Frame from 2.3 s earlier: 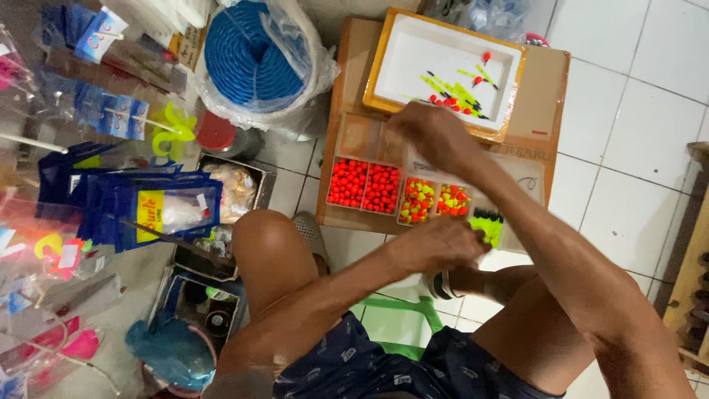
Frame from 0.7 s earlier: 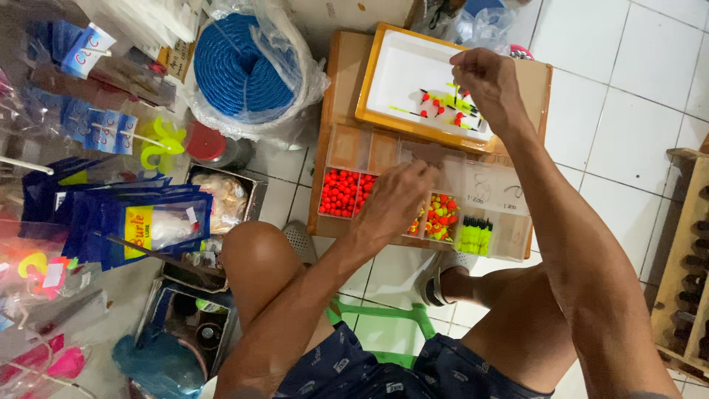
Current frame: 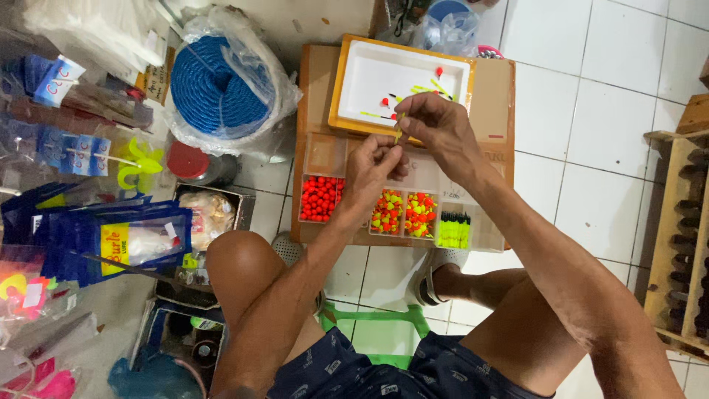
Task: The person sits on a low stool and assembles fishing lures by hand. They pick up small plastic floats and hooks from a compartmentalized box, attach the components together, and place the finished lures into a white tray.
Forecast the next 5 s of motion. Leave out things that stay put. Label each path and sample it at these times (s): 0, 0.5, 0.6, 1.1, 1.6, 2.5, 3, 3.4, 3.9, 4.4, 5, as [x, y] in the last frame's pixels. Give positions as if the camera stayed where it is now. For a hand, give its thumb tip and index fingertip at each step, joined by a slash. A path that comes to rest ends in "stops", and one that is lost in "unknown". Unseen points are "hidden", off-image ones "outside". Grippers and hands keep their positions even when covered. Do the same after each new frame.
yellow stick float with black tip: [399, 129] [401, 155] [401, 158] [436, 196] [465, 227] hidden hidden hidden hidden hidden hidden
small red ball float: [394, 116] [394, 116] [394, 116] [394, 116] [394, 116] [394, 116] [394, 116] [394, 116] [400, 117] [406, 117] [417, 99]
left hand: [399, 149]/[401, 144] [390, 144]/[391, 145] [394, 147]/[394, 153] [417, 169]/[415, 165] [410, 165]/[416, 162] [428, 196]/[434, 195] [440, 219]/[443, 220] [446, 235]/[447, 237] [446, 235]/[445, 243] [438, 235]/[444, 233] [389, 151]/[399, 144]
right hand: [399, 123]/[397, 109] [405, 165]/[397, 153] [409, 164]/[401, 153] [433, 186]/[431, 157] [470, 218]/[468, 214] [420, 122]/[419, 116] [390, 97]/[381, 98] [330, 201]/[323, 204] [374, 135]/[364, 135] [414, 114]/[410, 120] [414, 108]/[410, 105]

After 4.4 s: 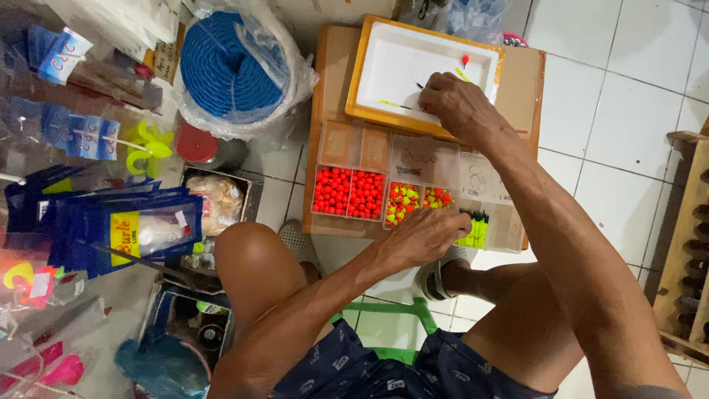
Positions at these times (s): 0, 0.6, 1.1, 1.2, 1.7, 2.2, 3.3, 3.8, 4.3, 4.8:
small red ball float: [428, 107] [443, 89] [411, 165] [408, 161] [366, 128] [381, 135] hidden hidden hidden hidden
small red ball float: hidden hidden [415, 166] [412, 161] hidden hidden hidden [386, 151] hidden hidden
left hand: [457, 234]/[463, 232] [410, 144]/[421, 136] [398, 135]/[428, 132] [403, 138]/[422, 128] [358, 110]/[366, 102] [376, 126]/[385, 115] [368, 133]/[372, 104] [380, 141]/[390, 115] [347, 114]/[358, 100] [355, 115]/[368, 102]
right hand: [437, 104]/[432, 111] [439, 98]/[435, 95] [435, 134]/[425, 130] [444, 126]/[435, 132] [388, 191]/[385, 191] [399, 145]/[394, 137] [389, 162]/[384, 144] [386, 163]/[384, 151] [381, 189]/[378, 187] [434, 117]/[439, 119]

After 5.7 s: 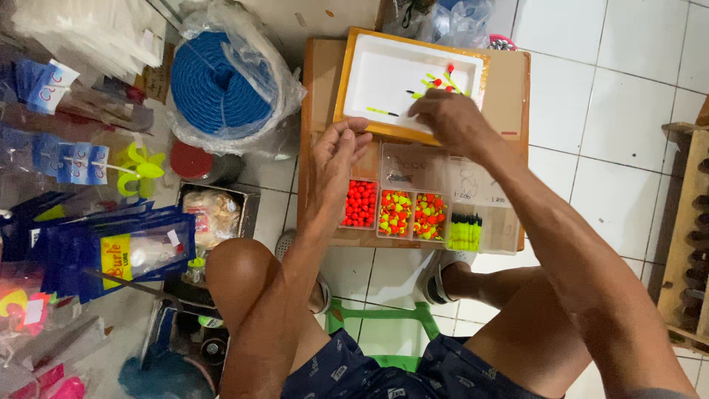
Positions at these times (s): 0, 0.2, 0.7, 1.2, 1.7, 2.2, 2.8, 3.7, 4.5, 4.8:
thin yellow stick float with black tip: [382, 111] [382, 111] [382, 111] [395, 96] [385, 115] [373, 137] [378, 139] stops
yellow stick float with black tip: [417, 95] [417, 95] [417, 95] hidden hidden hidden hidden [396, 136] [385, 150] [384, 151]
left hand: [348, 131]/[363, 120] [349, 130]/[364, 121] [349, 131]/[364, 121] [351, 135]/[359, 122] [370, 154]/[381, 138] [373, 145]/[377, 125] [376, 148]/[381, 138] [380, 143]/[386, 134] [384, 149]/[379, 120] [384, 149]/[380, 120]
right hand: [418, 115]/[409, 114] [410, 107]/[399, 111] [430, 87]/[420, 84] [415, 97]/[414, 96] [402, 115]/[391, 117] [422, 95]/[417, 94] [418, 103]/[417, 100] [394, 119]/[395, 107] [445, 113]/[446, 110] [443, 102]/[441, 100]

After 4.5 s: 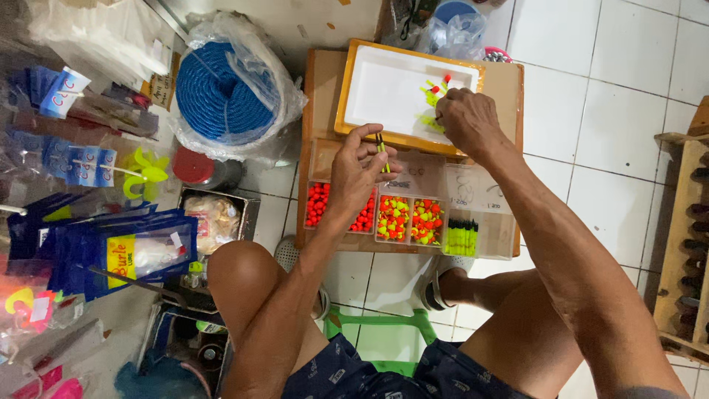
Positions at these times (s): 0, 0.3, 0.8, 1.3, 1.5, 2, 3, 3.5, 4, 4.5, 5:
thin yellow stick float with black tip: [379, 145] [378, 144] [381, 148] [409, 178] [426, 198] hidden hidden hidden hidden hidden hidden
yellow stick float with black tip: [384, 155] [384, 155] [384, 158] [407, 180] [421, 190] [420, 257] [431, 265] [436, 266] [435, 265] [440, 254] hidden
yellow stick float with black tip: hidden hidden [405, 159] [412, 183] [423, 193] hidden hidden hidden hidden hidden hidden
left hand: [383, 154]/[379, 126] [383, 154]/[379, 126] [380, 152]/[381, 128] [407, 175]/[402, 144] [421, 193]/[419, 157] [423, 257]/[429, 237] [434, 266]/[440, 246] [439, 267]/[446, 244] [439, 265]/[445, 243] [441, 261]/[436, 237] [437, 254]/[440, 244]
right hand: [443, 120]/[444, 117] [441, 110]/[439, 108] [423, 146]/[416, 146] [409, 166]/[404, 157] [424, 178]/[420, 167] [478, 224]/[476, 217] [483, 231]/[479, 230] [479, 232]/[472, 225] [486, 229]/[479, 230] [451, 254]/[450, 248] [479, 235]/[478, 230]

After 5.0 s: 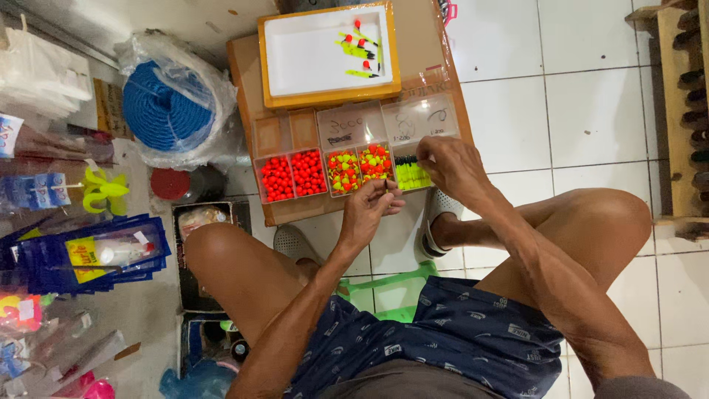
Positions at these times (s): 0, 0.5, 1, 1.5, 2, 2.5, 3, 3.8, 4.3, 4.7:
right hand: [425, 163]/[422, 159] [433, 154]/[424, 149] [411, 166]/[407, 161] [414, 157]/[411, 145] [413, 155]/[411, 152] [381, 95]/[366, 78] [385, 87]/[364, 73] [363, 42]/[353, 29] [360, 40]/[347, 36] [360, 41]/[345, 36]

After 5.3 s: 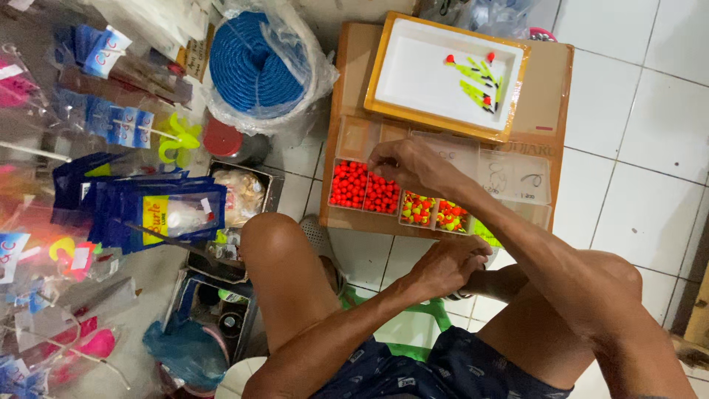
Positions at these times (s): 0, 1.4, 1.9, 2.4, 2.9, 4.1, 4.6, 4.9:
small red ball float: [450, 59] [450, 59] [450, 59] [461, 64] [400, 124] hidden hidden hidden
left hand: [481, 256]/[489, 252] [457, 270]/[459, 270] [456, 270]/[458, 273] [452, 269]/[456, 272] [460, 261]/[461, 265] [466, 265]/[460, 274] [463, 265]/[460, 272] [455, 269]/[451, 277]
right hand: [377, 169]/[374, 172] [500, 74]/[486, 48] [494, 68]/[483, 61] [475, 66]/[464, 58] [403, 131]/[394, 121] [350, 168]/[342, 164] [388, 140]/[378, 140] [489, 81]/[479, 73]

